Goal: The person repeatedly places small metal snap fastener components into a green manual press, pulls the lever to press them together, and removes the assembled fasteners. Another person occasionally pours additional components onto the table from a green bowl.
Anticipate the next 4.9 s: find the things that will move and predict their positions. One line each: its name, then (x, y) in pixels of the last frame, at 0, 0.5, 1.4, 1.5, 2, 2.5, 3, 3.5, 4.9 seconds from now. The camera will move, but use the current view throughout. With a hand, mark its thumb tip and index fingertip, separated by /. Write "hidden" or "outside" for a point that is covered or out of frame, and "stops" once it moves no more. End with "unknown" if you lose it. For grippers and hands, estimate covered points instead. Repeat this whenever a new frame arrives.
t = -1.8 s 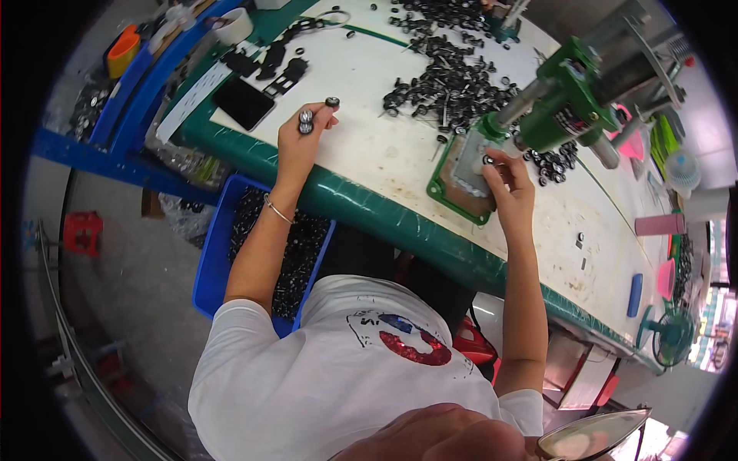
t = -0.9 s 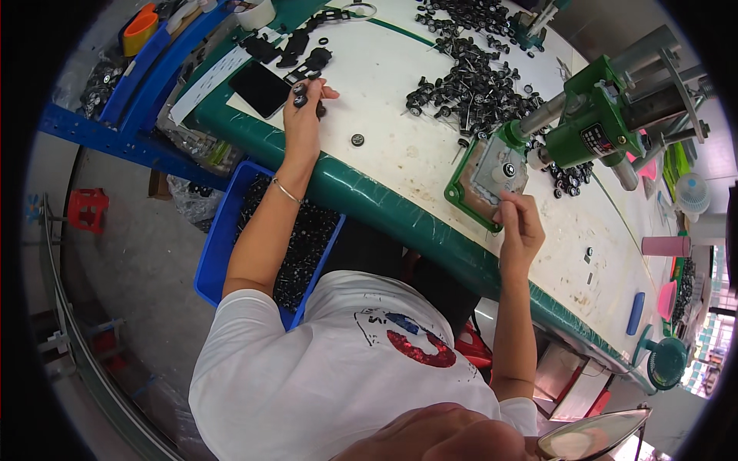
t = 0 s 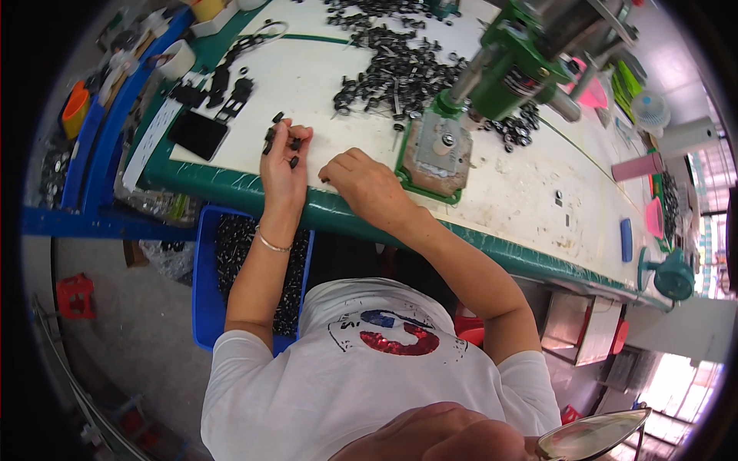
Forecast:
metal press lever with red knob: (586, 76) (586, 76) (584, 69) (588, 74) (610, 101) (611, 101) (654, 131) (586, 79) (588, 70)
bunch of black wheels on metal pins: (283, 138) (383, 128) (426, 121) (430, 121) (426, 124) (423, 124) (421, 128) (399, 114) (401, 123)
small black wheel with silver hub: (325, 177) (526, 175) (528, 168) stops
small black wheel with silver hub: (436, 157) (530, 180) (540, 177) stops
left hand: (278, 126)/(290, 121) (404, 135)/(406, 135) (450, 136)/(450, 124) (454, 135)/(454, 124) (452, 138)/(451, 128) (449, 136)/(445, 129) (447, 139)/(449, 130) (414, 104)/(412, 105) (420, 129)/(421, 126)
right hand: (339, 185)/(330, 178) (523, 179)/(527, 168) (621, 6)/outside outside/(607, 3) unknown

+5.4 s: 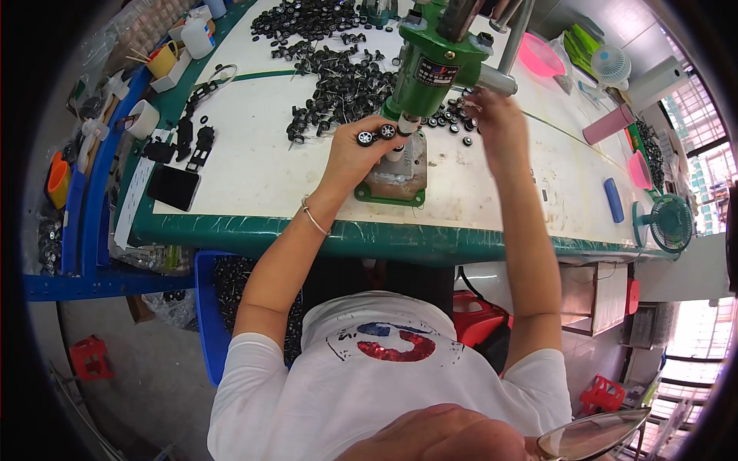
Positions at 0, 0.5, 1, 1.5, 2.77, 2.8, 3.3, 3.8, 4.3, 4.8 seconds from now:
metal press lever with red knob: (517, 32) (513, 46) (522, 57) (566, 71) (513, 33) (513, 33) (513, 33) (513, 33) (511, 34) (514, 49)
bunch of black wheels on metal pins: (378, 136) (379, 132) (377, 135) (378, 139) (313, 127) (313, 127) (311, 130) (360, 132) (379, 134) (380, 127)
small black wheel with silver hub: hidden hidden hidden hidden (461, 136) (457, 135) (396, 145) stops
left hand: (404, 141)/(401, 135) (404, 140)/(403, 133) (404, 138)/(402, 131) (403, 146)/(400, 137) (316, 135)/(310, 126) (316, 135)/(310, 126) (318, 138)/(306, 131) (383, 141)/(379, 139) (400, 140)/(399, 132) (404, 139)/(402, 125)
right hand: (485, 91)/(475, 79) outside outside/(576, 3) (605, 41)/(587, 81) (458, 141)/(456, 133) (455, 139)/(453, 131) (398, 155)/(395, 139) (435, 125)/(435, 103) outside outside

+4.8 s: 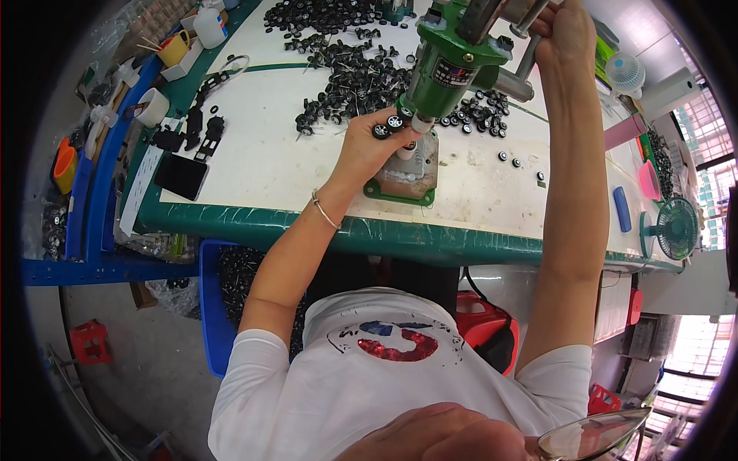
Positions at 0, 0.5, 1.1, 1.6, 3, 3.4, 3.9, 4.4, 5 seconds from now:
metal press lever with red knob: (530, 52) (539, 65) (592, 65) (614, 77) (532, 37) stops
bunch of black wheels on metal pins: (392, 124) (390, 126) (388, 129) (391, 128) (219, 259) (234, 269) hidden hidden hidden
small black wheel with silver hub: hidden hidden hidden hidden hidden hidden (254, 91) (270, 75) hidden
left hand: (416, 137)/(415, 123) (414, 137)/(412, 125) (410, 143)/(412, 125) (415, 140)/(412, 131) (225, 249)/(229, 250) (244, 271)/(243, 271) (269, 230)/(273, 220) (280, 92)/(273, 79) (306, 144)/(308, 132)
right hand: outside outside/(595, 20) (624, 48)/(597, 69) (602, 53)/(596, 69) (447, 119)/(448, 113) (450, 134)/(450, 120) (449, 135)/(446, 123) (451, 135)/(448, 126) (450, 138)/(451, 131)

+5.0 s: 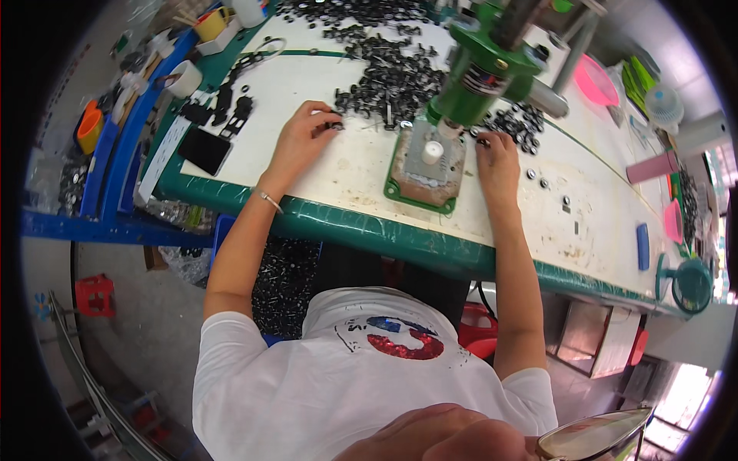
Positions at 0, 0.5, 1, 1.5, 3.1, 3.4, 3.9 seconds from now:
metal press lever with red knob: (574, 52) (574, 52) (574, 52) (574, 52) (608, 102) (596, 78) (563, 53)
bunch of black wheels on metal pins: (326, 126) (350, 93) (381, 116) (427, 134) (434, 144) (436, 142) (334, 136)
small black wheel with silver hub: (481, 141) (484, 134) (439, 145) (434, 147) (434, 154) hidden hidden
left hand: (333, 134)/(336, 123) (346, 101)/(346, 95) (381, 128)/(388, 110) (422, 144)/(423, 138) (438, 144)/(441, 132) (440, 145)/(446, 123) (354, 142)/(359, 129)
right hand: (480, 146)/(482, 140) (480, 142)/(483, 130) (436, 155)/(438, 140) (443, 156)/(456, 127) (692, 98)/(677, 135) unknown

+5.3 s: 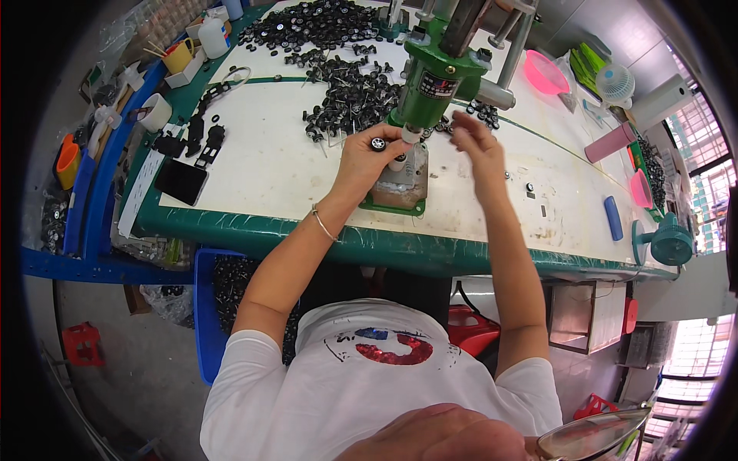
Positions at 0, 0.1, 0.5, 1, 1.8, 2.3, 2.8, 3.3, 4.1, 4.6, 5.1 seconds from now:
metal press lever with red knob: (515, 48) (515, 48) (519, 55) (525, 65) (577, 66) (509, 52) (515, 56) stops
bunch of black wheels on metal pins: (378, 145) (378, 146) (378, 145) (374, 147) (368, 150) (356, 145) (323, 165) (493, 230) (471, 183) (438, 194) (316, 150)
left hand: (407, 146)/(408, 139) (409, 147)/(408, 139) (409, 149)/(409, 143) (406, 149)/(406, 144) (395, 148)/(398, 148) (368, 126)/(371, 125) (329, 141)/(330, 160) (507, 239)/(505, 237) (493, 182)/(495, 185) (458, 202)/(460, 189) (342, 147)/(340, 144)
right hand: (457, 132)/(455, 114) (495, 107)/(483, 96) outside outside/(573, 9) (578, 30)/(563, 44) outside/(504, 11) (592, 202)/(592, 202) (544, 173)/(548, 174) (540, 173)/(543, 172) (529, 171)/(534, 163) (477, 187)/(487, 168)

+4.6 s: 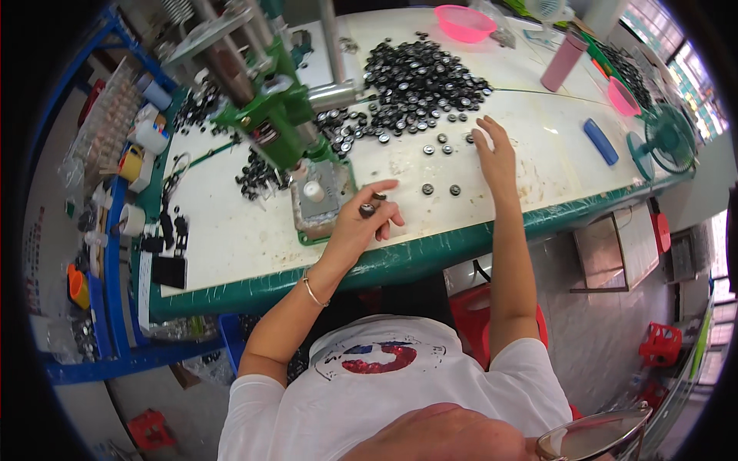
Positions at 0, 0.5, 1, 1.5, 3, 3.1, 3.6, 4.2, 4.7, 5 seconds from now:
metal press lever with red knob: (331, 40) (331, 40) (331, 40) (331, 40) (324, 45) (304, 59) (155, 184) (288, 57) (310, 69) (310, 69)
bunch of black wheels on metal pins: (371, 205) (255, 208) (276, 182) (265, 193) (296, 184) (293, 185) (294, 188) (291, 190) (263, 180) (269, 186)
small black wheel with silver hub: (428, 189) (428, 189) (432, 180) (382, 171) (312, 190) (312, 190) (312, 190) hidden hidden hidden
left hand: (394, 206)/(395, 189) (273, 196)/(272, 193) (289, 178)/(287, 176) (274, 186)/(273, 183) (320, 177)/(319, 170) (318, 179)/(317, 172) (318, 179)/(317, 174) (287, 170)/(286, 156) (277, 175)/(274, 176) (280, 175)/(281, 180)
right hand: (476, 134)/(480, 122) (424, 175)/(427, 150) (439, 182)/(440, 168) (393, 176)/(388, 158) outside outside unknown

